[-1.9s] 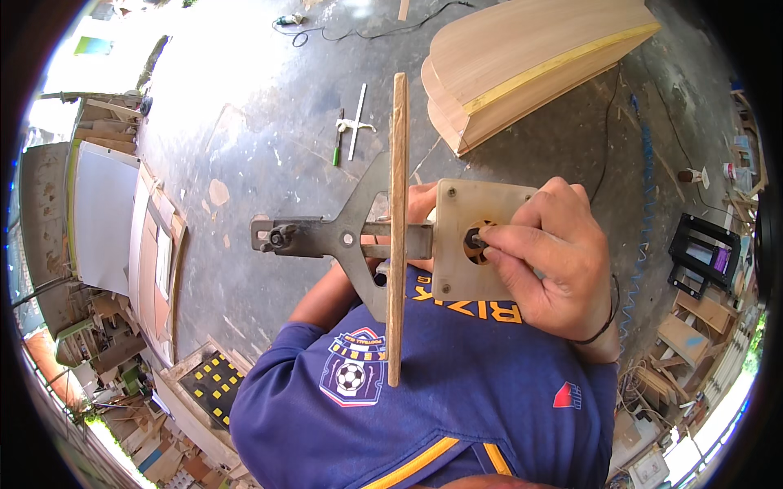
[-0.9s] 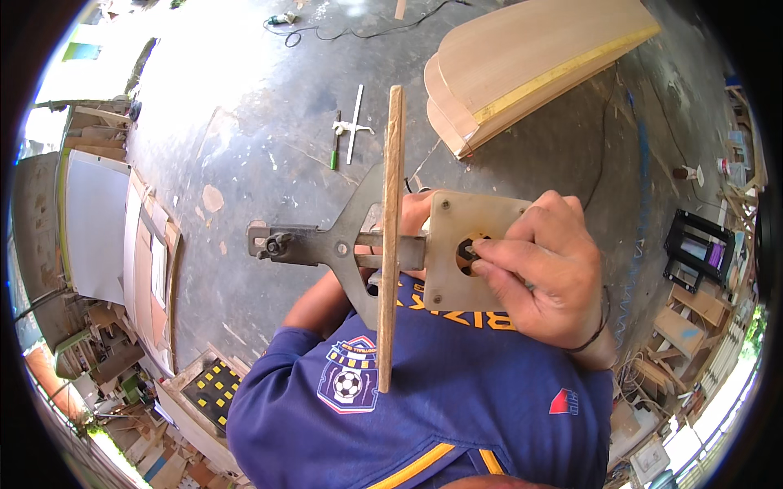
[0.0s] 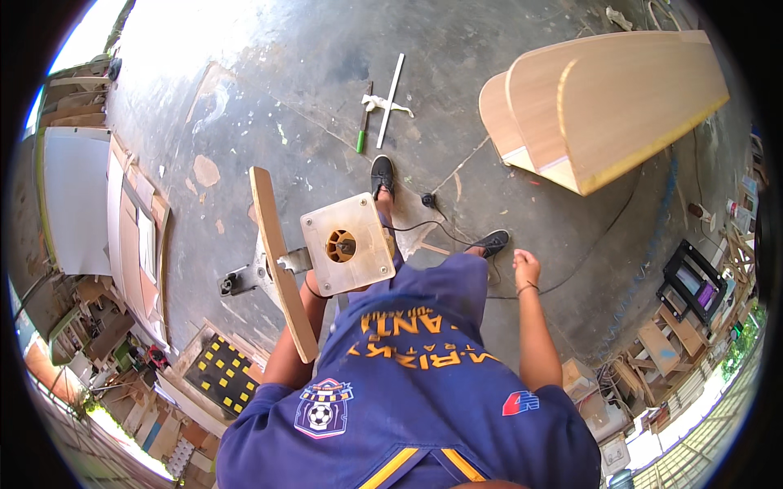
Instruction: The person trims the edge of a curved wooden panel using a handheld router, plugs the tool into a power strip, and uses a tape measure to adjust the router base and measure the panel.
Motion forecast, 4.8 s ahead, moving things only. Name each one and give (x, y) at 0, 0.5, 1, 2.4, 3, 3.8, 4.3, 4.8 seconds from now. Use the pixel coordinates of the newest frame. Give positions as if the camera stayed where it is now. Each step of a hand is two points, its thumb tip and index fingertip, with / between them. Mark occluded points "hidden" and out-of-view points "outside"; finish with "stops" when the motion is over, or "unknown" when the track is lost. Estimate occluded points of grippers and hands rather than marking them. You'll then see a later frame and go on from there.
yellow trim router with wooden edge guide: (330, 248) (319, 179) (344, 207) (435, 376) (361, 320) (366, 318) (364, 301) (360, 318)
black tape measure with yellow blade: (428, 199) (426, 199) (427, 202) (512, 380) (529, 377) (540, 486) (531, 486) (518, 481)
left hand: (383, 278)/(362, 217) (353, 218)/(348, 176) (357, 227)/(353, 186) (427, 412)/(464, 353) (375, 380)/(399, 342) (377, 388)/(398, 328) (377, 374)/(396, 328) (374, 386)/(395, 343)
right hand: (512, 249)/(510, 249) (426, 202)/(434, 201) (425, 209)/(436, 204) (469, 368)/(501, 350) (523, 358)/(530, 340) (570, 439)/(578, 430) (562, 440)/(572, 428) (547, 439)/(559, 426)

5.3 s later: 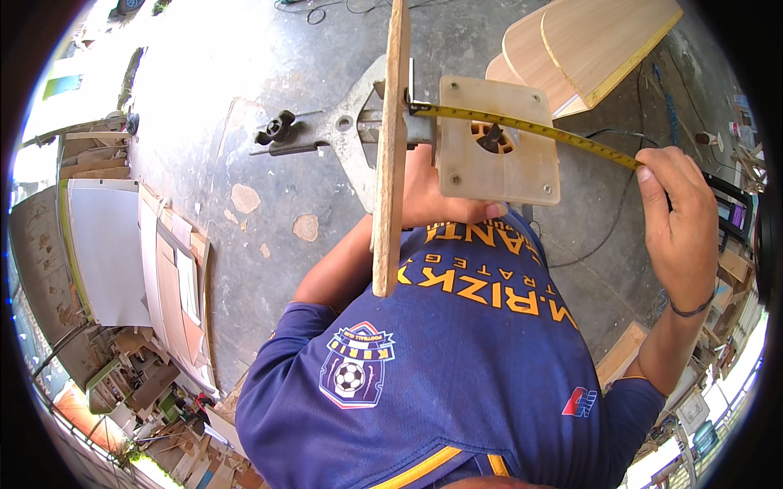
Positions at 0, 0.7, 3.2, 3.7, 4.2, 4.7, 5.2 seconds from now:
black tape measure with yellow blade: (652, 170) (654, 173) (650, 174) (651, 174) (661, 184) (654, 180) (653, 174)
left hand: (499, 210)/(502, 167) (500, 213)/(503, 171) (493, 218)/(494, 179) (493, 217)/(494, 181) (494, 220)/(499, 175) stops
right hand: (649, 167)/(648, 159) (651, 170)/(649, 163) (647, 173)/(644, 164) (647, 172)/(645, 163) (658, 184)/(655, 176) (651, 177)/(650, 167) (649, 171)/(647, 161)

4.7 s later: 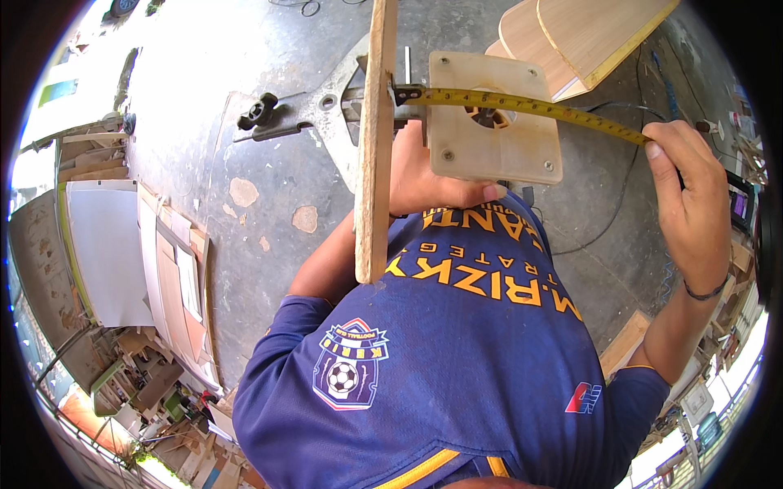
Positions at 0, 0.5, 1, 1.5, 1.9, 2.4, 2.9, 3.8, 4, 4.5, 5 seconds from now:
yellow trim router with wooden edge guide: (462, 120) (463, 119) (463, 118) (461, 118) (461, 119) (461, 119) (462, 120) (465, 122) (450, 114) (485, 93) (524, 109)
black tape measure with yellow blade: (659, 145) (658, 139) (658, 137) (650, 139) (651, 138) (651, 137) (648, 139) (648, 173) (595, 174) (557, 188) hidden
left hand: (494, 193)/(495, 152) (497, 197)/(496, 149) (497, 194)/(495, 152) (494, 196)/(495, 155) (495, 195)/(493, 158) (496, 197)/(495, 156) (498, 196)/(498, 156) (489, 175)/(440, 94) (473, 160)/(436, 93) (510, 134)/(500, 89) (520, 120)/(527, 111)
right hand: (657, 143)/(655, 133) (654, 136)/(651, 127) (656, 136)/(653, 124) (649, 136)/(645, 124) (649, 136)/(646, 123) (649, 135)/(646, 122) (646, 137)/(643, 124) (651, 124)/(630, 124) (612, 140)/(592, 138) (569, 169)/(562, 172) (520, 200)/(516, 198)

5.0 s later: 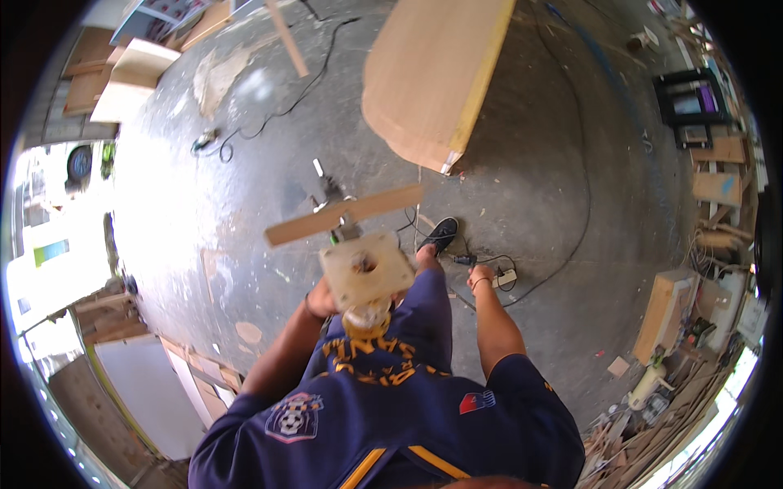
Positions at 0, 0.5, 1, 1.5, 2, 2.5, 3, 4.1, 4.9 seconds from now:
yellow trim router with wooden edge guide: (365, 275) (407, 271) (459, 257) (451, 219) (476, 184) (478, 152) (478, 145) (476, 116) (478, 117)
left hand: (352, 308)/(381, 260) (391, 269)/(408, 266) (441, 242)/(464, 253) (428, 191)/(482, 202) (447, 171)/(484, 183) (445, 174)/(439, 142) (442, 176)/(447, 140) (445, 145)/(449, 104) (444, 152)/(448, 112)
right hand: (473, 268)/(469, 268) (448, 282)/(448, 287) (420, 313)/(426, 314) (434, 244)/(465, 224) (457, 200)/(500, 160) (475, 174)/(504, 131) (479, 166)/(498, 119) (466, 121)/(481, 96) (466, 130)/(486, 95)

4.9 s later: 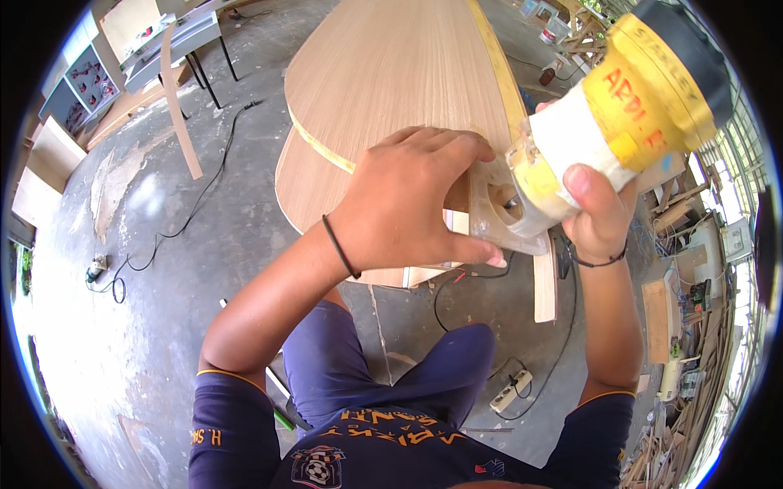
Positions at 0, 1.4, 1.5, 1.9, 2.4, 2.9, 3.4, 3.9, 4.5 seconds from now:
yellow trim router with wooden edge guide: (581, 141) (591, 160) (593, 166) (593, 169) (580, 155) (569, 155) (568, 150) (580, 156) (584, 160)
left hand: (487, 251)/(488, 153) (486, 266)/(492, 190) (485, 267)/(492, 194) (480, 263)/(489, 201) (473, 260)/(481, 195) (470, 253)/(481, 190) (470, 253)/(476, 180) (478, 257)/(484, 186) (477, 258)/(482, 191)
right hand: (575, 173)/(571, 97) (582, 197)/(590, 105) (587, 202)/(595, 107) (589, 206)/(593, 111) (569, 198)/(565, 106) (554, 178)/(560, 109) (562, 174)/(578, 93) (565, 194)/(564, 106) (571, 198)/(570, 107)

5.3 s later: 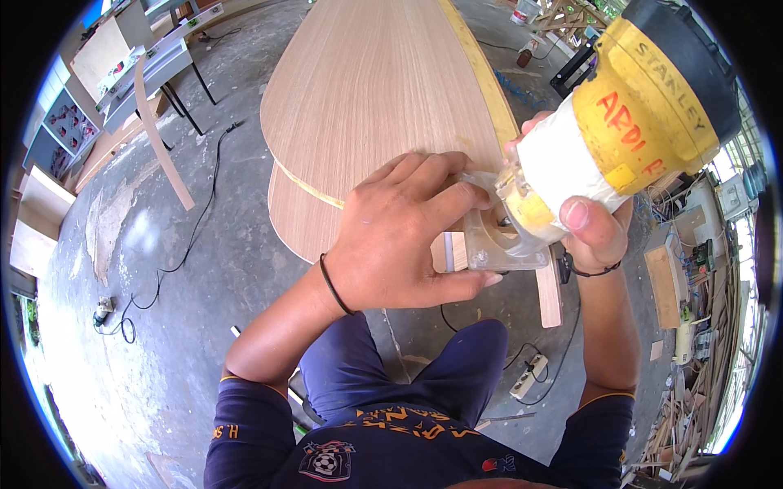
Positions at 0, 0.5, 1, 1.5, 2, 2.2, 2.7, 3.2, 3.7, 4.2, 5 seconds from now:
yellow trim router with wooden edge guide: (573, 161) (570, 162) (563, 162) (567, 161) (638, 240) (592, 282) (537, 321) (533, 316) (512, 320) stops
left hand: (475, 270)/(472, 203) (475, 270)/(473, 202) (474, 270)/(471, 203) (476, 274)/(477, 189) (462, 238)/(471, 175) (435, 216)/(458, 156) (401, 183)/(389, 89) (425, 196)/(398, 100) (446, 228)/(455, 159) (450, 240)/(459, 168) (472, 376)/(497, 326)
right hand: (563, 206)/(552, 106) (565, 206)/(551, 107) (561, 203)/(549, 105) (564, 201)/(551, 107) (643, 240)/(619, 204) (574, 262)/(564, 253) (497, 310)/(488, 309) (484, 300)/(480, 307) (439, 400)/(441, 398) (437, 404)/(444, 402) (480, 347)/(493, 326)

